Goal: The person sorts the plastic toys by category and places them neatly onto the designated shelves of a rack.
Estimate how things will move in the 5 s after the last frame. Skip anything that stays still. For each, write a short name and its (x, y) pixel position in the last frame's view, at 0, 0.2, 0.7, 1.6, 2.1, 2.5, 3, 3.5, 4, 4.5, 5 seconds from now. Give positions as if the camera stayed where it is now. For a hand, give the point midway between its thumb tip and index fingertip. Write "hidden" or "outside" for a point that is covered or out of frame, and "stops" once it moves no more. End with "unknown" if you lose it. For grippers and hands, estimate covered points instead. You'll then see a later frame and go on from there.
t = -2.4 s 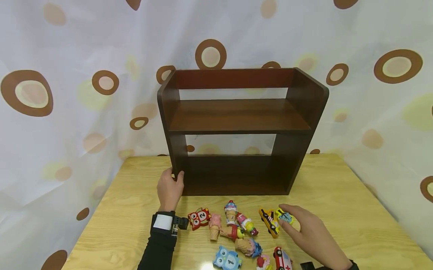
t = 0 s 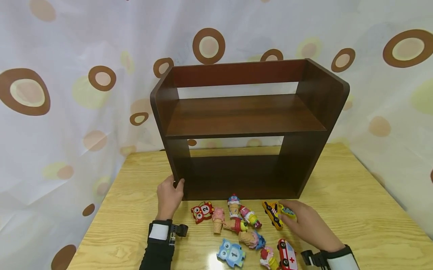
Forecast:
blue owl toy: (231, 254) (231, 254) (231, 254) (231, 254) (231, 254) (219, 257) (207, 195) (199, 177) (191, 180) stops
right hand: (281, 205) (277, 201) (243, 211) (228, 249) (229, 248) (219, 246) (211, 189) (204, 171) (196, 174) (196, 175) (199, 171)

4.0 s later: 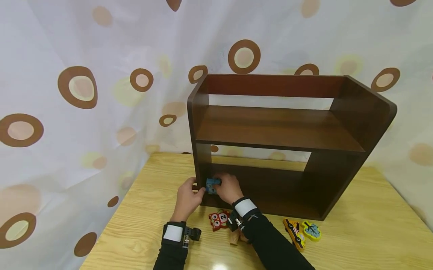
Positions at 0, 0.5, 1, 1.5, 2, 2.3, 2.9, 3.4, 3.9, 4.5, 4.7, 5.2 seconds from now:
red owl toy: (219, 220) (219, 220) (219, 220) (219, 220) (219, 220) (214, 221) (214, 220) (214, 221) (215, 222) (217, 217) (223, 205) (232, 187)
right hand: (217, 180) (217, 180) (221, 177) (226, 178) (216, 203) (217, 211) (220, 219) (221, 219) (222, 217) (223, 212) (227, 200) (237, 180)

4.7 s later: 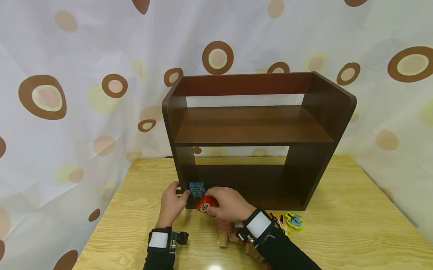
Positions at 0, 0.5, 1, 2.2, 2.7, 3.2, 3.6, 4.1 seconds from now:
red owl toy: (207, 205) (215, 186) (216, 186) (211, 190) stops
right hand: (211, 201) (220, 179) (223, 178) (218, 184) (218, 184) (225, 179) (234, 177) (259, 183)

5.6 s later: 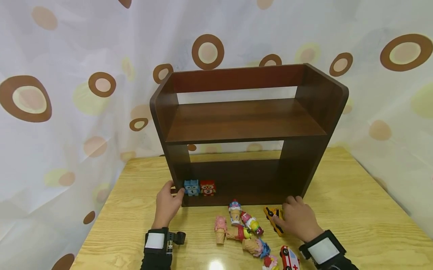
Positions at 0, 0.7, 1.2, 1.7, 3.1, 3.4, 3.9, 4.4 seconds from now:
yellow toy car: (273, 220) (269, 213) (268, 212) (267, 213) (239, 168) (232, 174) (229, 183) (227, 185)
right hand: (281, 214) (273, 209) (272, 209) (270, 208) (244, 166) (236, 172) (233, 180) (232, 184)

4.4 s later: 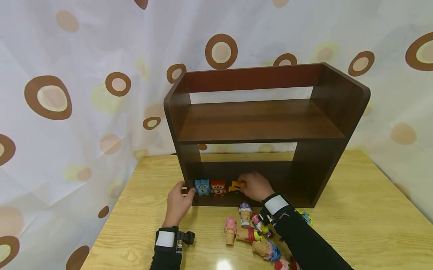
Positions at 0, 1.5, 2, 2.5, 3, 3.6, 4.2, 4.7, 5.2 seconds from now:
right hand: (242, 185) (245, 180) (262, 179) (273, 178) (281, 198) (293, 220) (295, 234) (294, 249) (299, 254)

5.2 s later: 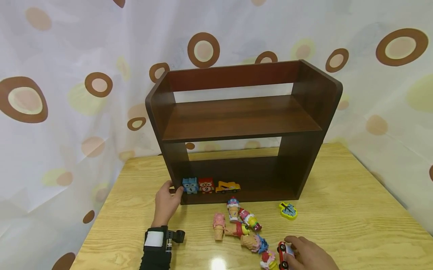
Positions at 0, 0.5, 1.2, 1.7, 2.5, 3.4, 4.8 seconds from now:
red and white toy ambulance: (286, 256) (286, 257) (285, 256) (280, 255) (283, 240) (280, 201) (261, 169)
right hand: (285, 244) (294, 247) (286, 253) (280, 252) (283, 236) (278, 196) (263, 167)

